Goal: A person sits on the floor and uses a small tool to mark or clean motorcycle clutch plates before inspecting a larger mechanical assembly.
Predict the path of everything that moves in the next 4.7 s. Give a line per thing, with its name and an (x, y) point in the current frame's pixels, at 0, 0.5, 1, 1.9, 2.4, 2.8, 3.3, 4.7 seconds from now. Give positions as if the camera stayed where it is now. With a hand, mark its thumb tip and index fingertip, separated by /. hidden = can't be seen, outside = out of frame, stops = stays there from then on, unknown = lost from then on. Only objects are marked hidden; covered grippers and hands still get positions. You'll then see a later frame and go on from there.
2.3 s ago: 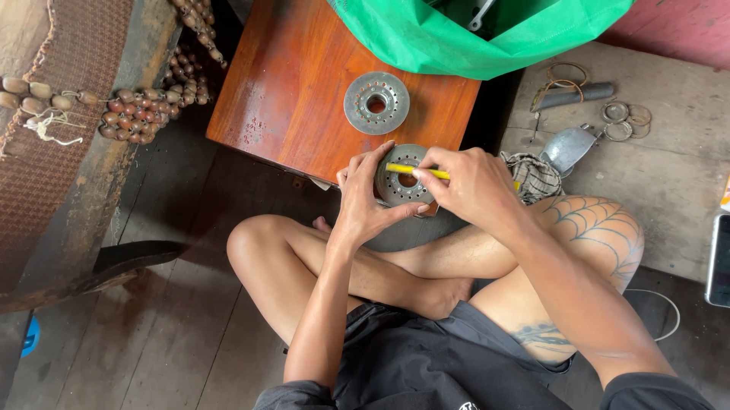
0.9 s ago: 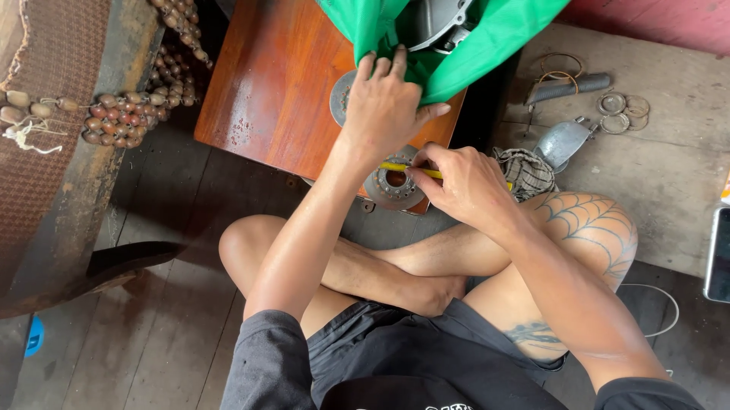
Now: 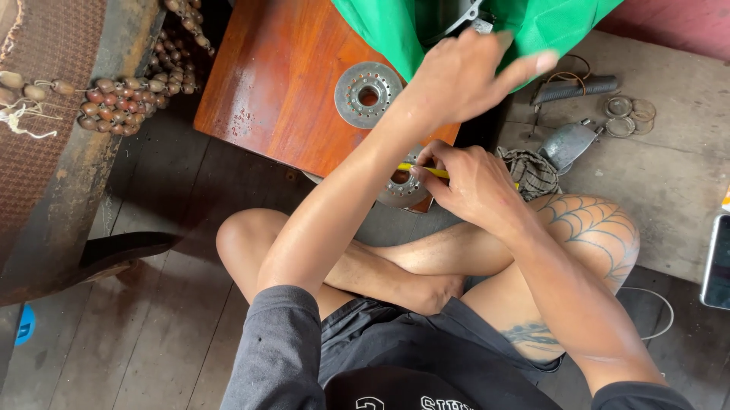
yellow toothbrush: (447, 174) (455, 178) (465, 180) (439, 179) (441, 174) (482, 144) (403, 152) (450, 142)
silver metal housing with spring: hidden hidden hidden (601, 110) (465, 109) (362, 115) (378, 129) (385, 139)
green fabric bag of parts: (479, 28) (484, 45) (458, 51) stops
left hand: (547, 59)/(486, 69) (475, 31)/(484, 29) (576, 50)/(602, 41) (579, 131)/(580, 109) (473, 101)/(478, 86) (332, 83)/(386, 87) (348, 94)/(402, 105) (348, 109)/(393, 100)
right hand: (420, 173)/(428, 166) (423, 174)/(429, 167) (436, 177)/(440, 178) (419, 186)/(421, 164) (412, 174)/(421, 157) (456, 135)/(454, 130) (386, 145)/(390, 143) (431, 136)/(440, 136)

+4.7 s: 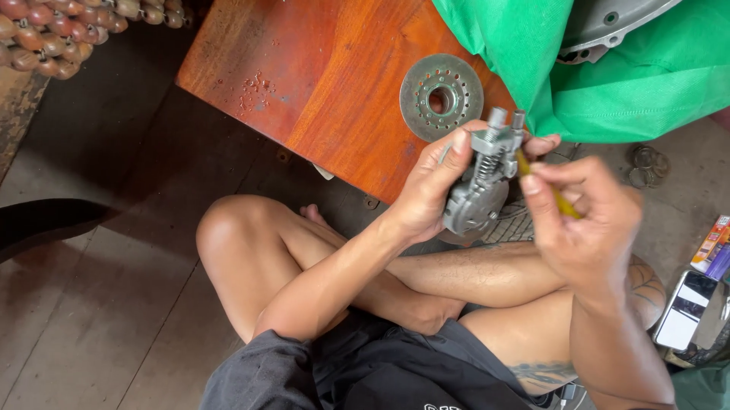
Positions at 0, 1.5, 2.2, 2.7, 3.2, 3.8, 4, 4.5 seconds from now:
yellow toothbrush: (553, 196) (540, 196) (533, 193) (532, 192) (507, 216) (535, 187) (507, 213) (502, 217)
silver metal housing with spring: (484, 178) (353, 92) (340, 106) stops
left hand: (465, 138)/(523, 139) (378, 90)/(351, 62) (477, 243)/(419, 179) (490, 233)/(437, 168) (488, 237)/(440, 172) (491, 241)/(442, 169) (487, 244)/(439, 167) (480, 243)/(441, 171)
right hand: (530, 181)/(539, 184) (509, 190)/(508, 177) (500, 182)/(500, 171) (491, 181)/(490, 179) (475, 201)/(477, 200) (486, 184)/(489, 180) (470, 205)/(469, 198) (468, 212)/(466, 207)

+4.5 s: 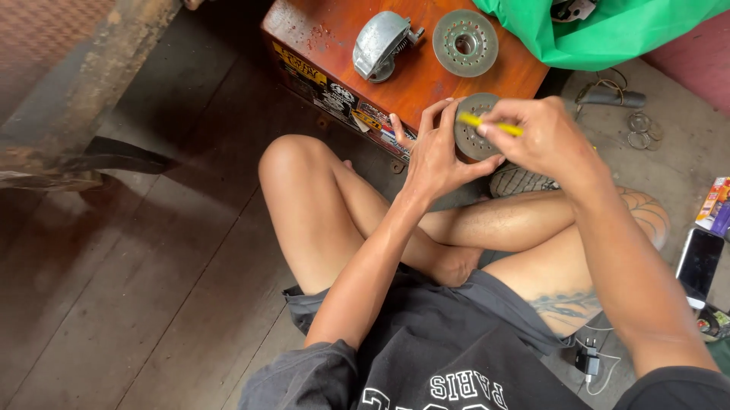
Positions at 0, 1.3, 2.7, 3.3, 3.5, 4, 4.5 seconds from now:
yellow toothbrush: (516, 131) (537, 113) (543, 120) (533, 138) stops
left hand: (498, 161)/(463, 101) (500, 161)/(470, 107) (522, 169)/(480, 105) stops

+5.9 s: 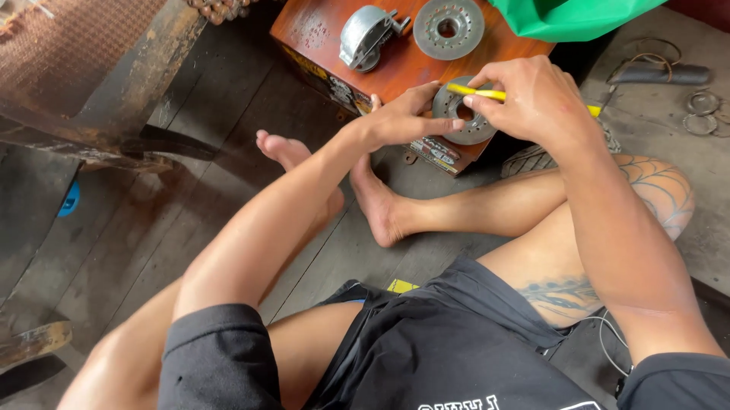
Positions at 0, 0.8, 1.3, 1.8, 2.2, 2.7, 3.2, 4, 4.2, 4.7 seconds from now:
yellow toothbrush: (519, 99) (521, 78) (502, 104) (530, 98) (615, 130) (585, 166) (685, 127) (511, 95) (503, 103) (515, 98)
left hand: (463, 122)/(454, 97) (451, 103)/(445, 102) (457, 114)/(461, 98) (458, 117)/(456, 100) (458, 119)/(454, 107) (456, 116)/(454, 111) (455, 125)/(453, 121) (449, 116)/(455, 96) stops
right hand: (471, 101)/(470, 89) (490, 77)/(488, 67) (463, 95)/(462, 95) (483, 99)/(485, 93) (579, 156)/(587, 139) (599, 189)/(595, 171) (680, 127)/(669, 132) (469, 91)/(464, 83) (465, 94)/(459, 86) (465, 97)/(467, 99)

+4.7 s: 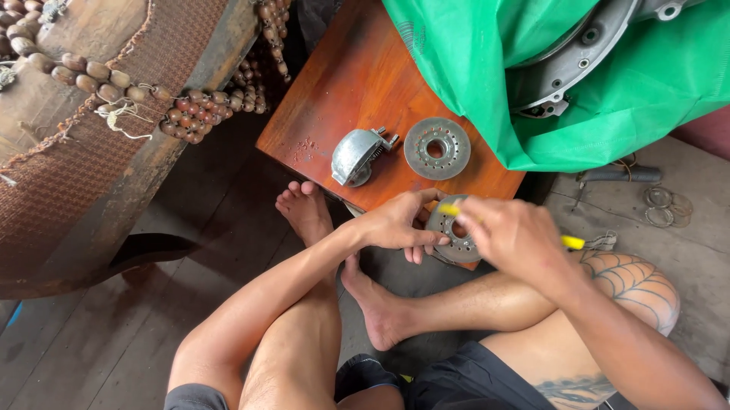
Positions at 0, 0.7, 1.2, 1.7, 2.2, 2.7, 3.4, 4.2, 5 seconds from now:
yellow toothbrush: (510, 225) (508, 227) (493, 232) (504, 234) (526, 220) (523, 225) (514, 231) (514, 227) (517, 218)
left hand: (447, 242)/(452, 211) (446, 247)/(449, 209) (443, 244)/(447, 214) (443, 241)/(446, 224) (439, 234)/(427, 229) (437, 238)/(421, 246) (439, 247)/(422, 259) (434, 222)/(435, 211) (451, 249)/(459, 185)
right hand: (462, 221)/(462, 220) (465, 219)/(458, 215) (455, 224)/(448, 221) (463, 230)/(457, 219) (475, 221)/(472, 205) (476, 225)/(474, 211) (469, 231)/(466, 220) (472, 227)/(468, 219) (472, 225)/(467, 212)

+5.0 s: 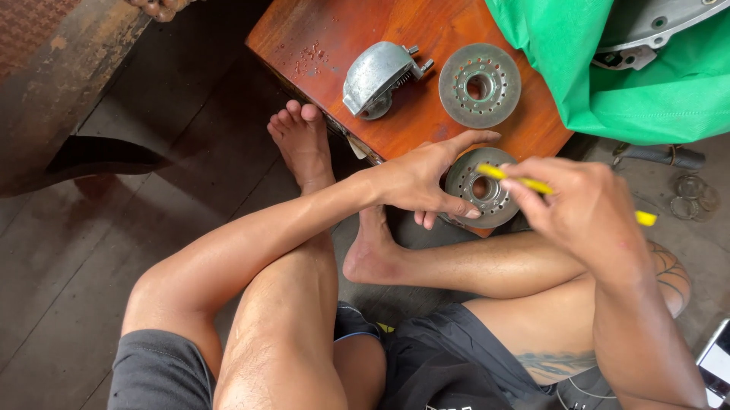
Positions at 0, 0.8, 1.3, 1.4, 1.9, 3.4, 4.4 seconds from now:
yellow toothbrush: (561, 192) (553, 206) (548, 209) (553, 204) (561, 202) (568, 224) (544, 226)
left hand: (477, 218)/(500, 141) (475, 222)/(503, 144) (474, 221)/(502, 142) (474, 221)/(502, 143) (473, 224)/(502, 142) (451, 228)/(496, 143) (451, 229)/(495, 145)
right hand: (503, 192)/(500, 175) (498, 195)/(495, 183) (497, 201)/(492, 188) (502, 194)/(499, 181) (502, 203)/(496, 187) (505, 219)/(503, 211) (486, 221)/(482, 207)

